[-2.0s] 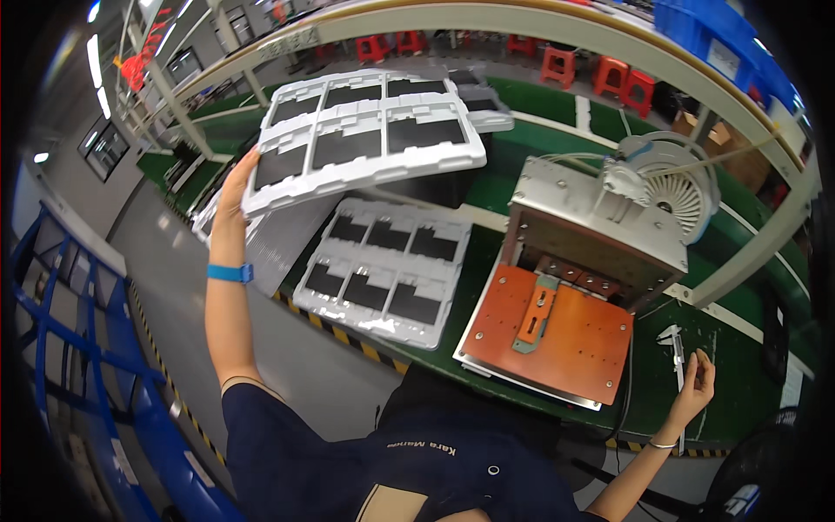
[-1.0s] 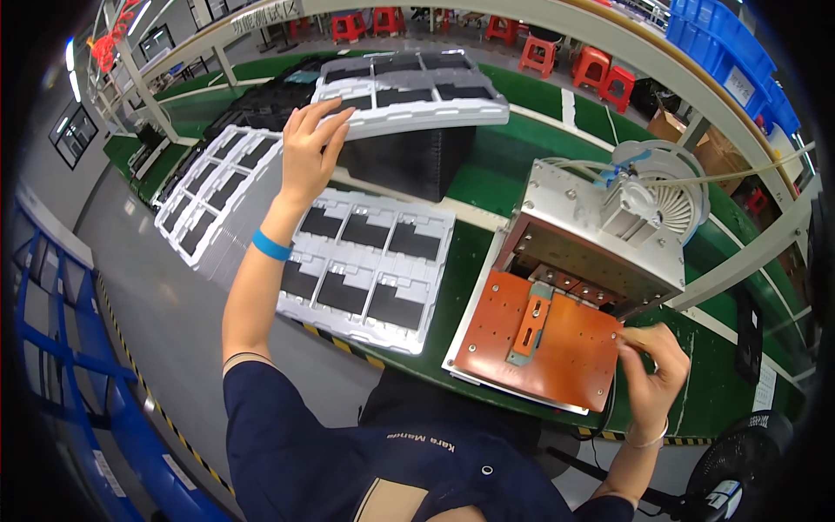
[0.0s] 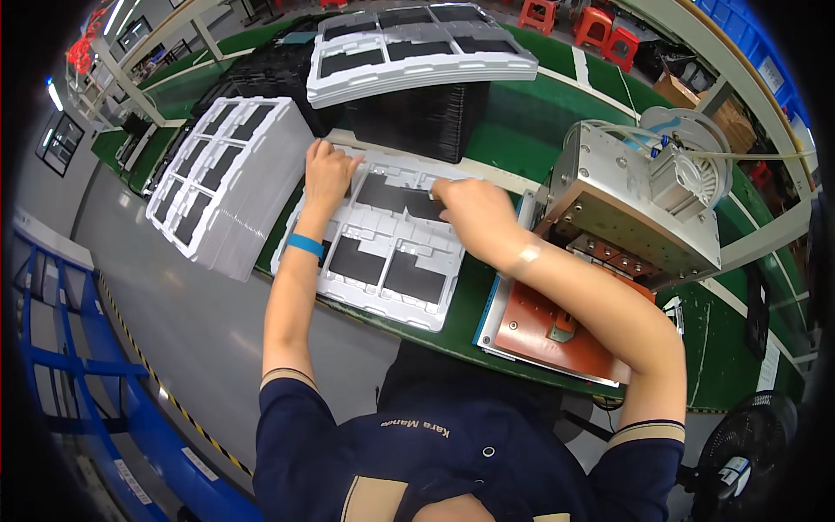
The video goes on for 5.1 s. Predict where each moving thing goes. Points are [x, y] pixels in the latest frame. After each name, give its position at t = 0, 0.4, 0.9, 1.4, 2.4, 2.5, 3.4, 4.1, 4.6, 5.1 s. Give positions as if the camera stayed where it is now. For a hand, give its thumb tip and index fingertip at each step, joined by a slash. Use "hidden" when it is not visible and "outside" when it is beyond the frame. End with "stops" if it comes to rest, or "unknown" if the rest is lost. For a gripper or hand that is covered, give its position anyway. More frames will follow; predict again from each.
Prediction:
black L-shaped battery cell: [424, 205] [617, 324] [596, 318] [592, 320] [599, 297] [596, 302] [594, 314] [606, 298] [480, 251] [339, 185]
black L-shaped battery cell: [342, 187] [409, 229] [399, 220] [399, 220] [399, 220] [399, 220] [399, 220] [399, 220] [399, 220] [383, 224]
left hand: [364, 160]/[350, 166] [432, 203]/[417, 207] [549, 385]/[580, 340] [540, 384]/[570, 345] [544, 378]/[575, 324] [546, 378]/[577, 328] [543, 376]/[570, 334] [555, 362]/[584, 322] [443, 250]/[441, 231] [329, 188]/[316, 174]
right hand: [450, 216]/[448, 200] [622, 337]/[629, 317] [598, 315]/[600, 295] [594, 316]/[592, 291] [593, 333]/[605, 307] [592, 334]/[603, 309] [589, 338]/[602, 312] [599, 332]/[610, 307] [544, 311]/[559, 270] [393, 241]/[401, 212]

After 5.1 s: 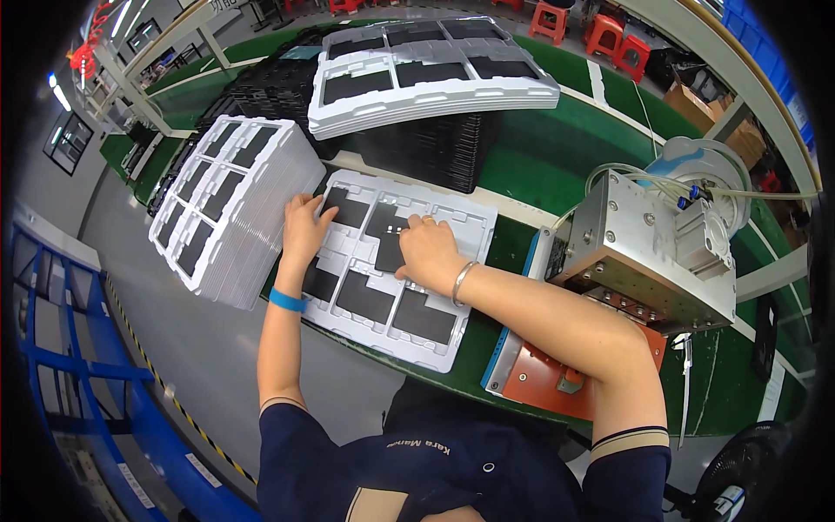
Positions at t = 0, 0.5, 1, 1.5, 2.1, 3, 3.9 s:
black L-shaped battery cell: [391, 254] [448, 289] [603, 370] [598, 371] [608, 369] [611, 346] [612, 346]
left hand: [335, 212]/[322, 196] [357, 244]/[347, 212] [511, 397]/[537, 343] [539, 443]/[577, 394] [540, 444]/[579, 392] [551, 430]/[586, 370] [556, 421]/[587, 369]
right hand: [401, 273]/[410, 242] [466, 312]/[471, 283] [610, 370]/[619, 356] [603, 370]/[606, 340] [607, 390]/[622, 362] [605, 379]/[617, 352] [604, 378]/[617, 355]

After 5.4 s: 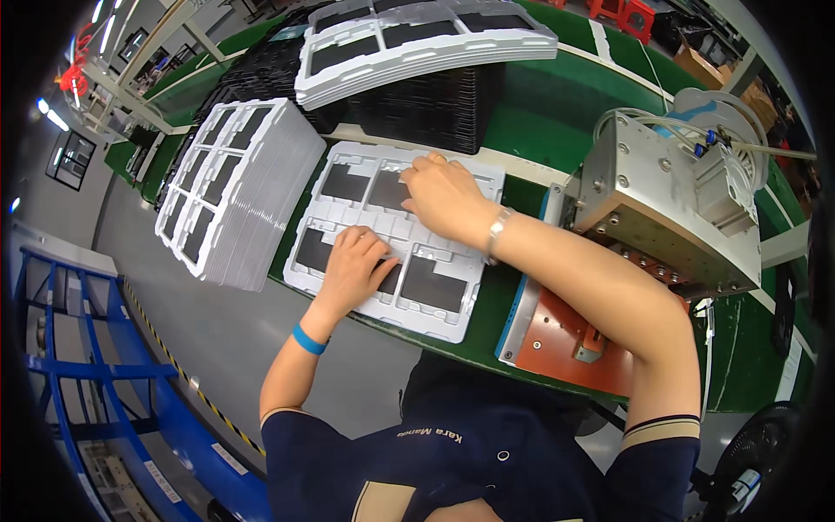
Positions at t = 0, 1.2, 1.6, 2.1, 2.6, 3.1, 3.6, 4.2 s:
black L-shaped battery cell: [390, 191] [635, 341] [621, 339] [619, 338] [619, 339] [624, 337] [632, 307] [625, 315]
black L-shaped battery cell: [381, 274] [471, 244] [466, 241] stops
left hand: [395, 259]/[385, 254] [495, 208]/[476, 206] [562, 417]/[606, 365] [558, 418]/[596, 368] [560, 418]/[595, 369] [558, 419]/[603, 357] [577, 389]/[609, 330] [573, 398]/[608, 341]
right hand: [411, 207]/[412, 185] [647, 346]/[653, 331] [624, 338]/[625, 316] [627, 334]/[625, 307] [633, 333]/[633, 315] [618, 368]/[635, 340] [624, 344]/[637, 318] [623, 349]/[636, 327]

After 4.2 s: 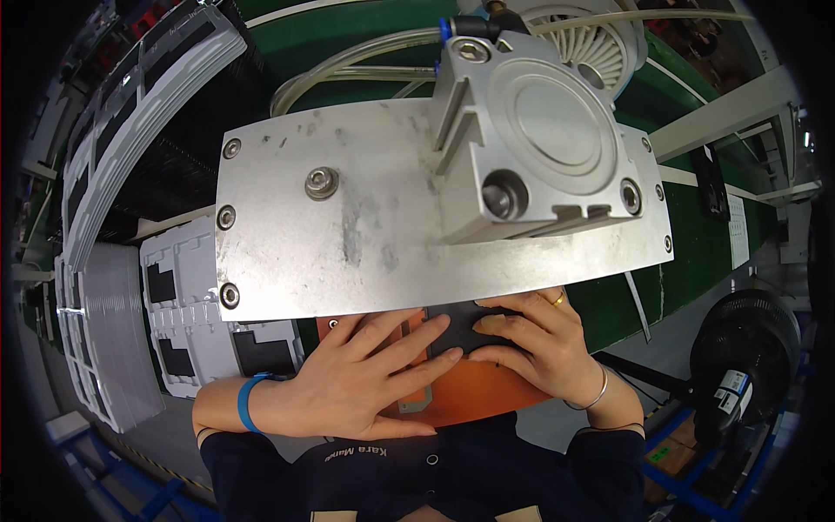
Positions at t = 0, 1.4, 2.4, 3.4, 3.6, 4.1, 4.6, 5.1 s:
black L-shaped battery cell: [459, 326] [457, 311] [486, 314] [489, 365] [465, 387] [181, 289] [218, 262] [214, 260]
black L-shaped battery cell: [261, 303] [261, 303] [261, 303] [261, 303] [261, 303] [261, 303] [261, 303] [265, 282]
left hand: [432, 435]/[452, 359] [430, 417]/[450, 350] [423, 392]/[439, 360] [473, 375]/[457, 374] [439, 399]/[427, 400] [165, 286]/[175, 289] [214, 264]/[185, 243] [220, 267]/[190, 244]
right hand: [477, 359]/[484, 331] [474, 350]/[486, 326] [495, 342]/[509, 313] [538, 285]/[539, 275] [540, 264]/[542, 257] [523, 298]/[529, 290] [304, 373]/[303, 359] [289, 295]/[278, 261]

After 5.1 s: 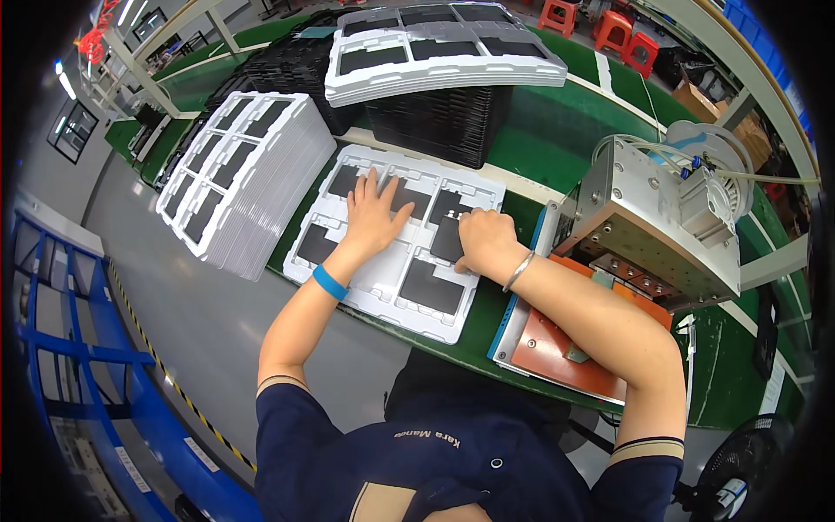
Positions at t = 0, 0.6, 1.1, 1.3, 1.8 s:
black L-shaped battery cell: [450, 241] [614, 334] [612, 339] [606, 341] [605, 341]
left hand: [409, 209]/[391, 176] [398, 189]/[383, 154] [557, 404]/[597, 357] [555, 406]/[593, 360] [552, 405]/[590, 360]
right hand: [464, 262]/[470, 232] [616, 353]/[627, 324] [614, 335]/[618, 320] [613, 338]/[613, 315] [611, 335]/[609, 310]

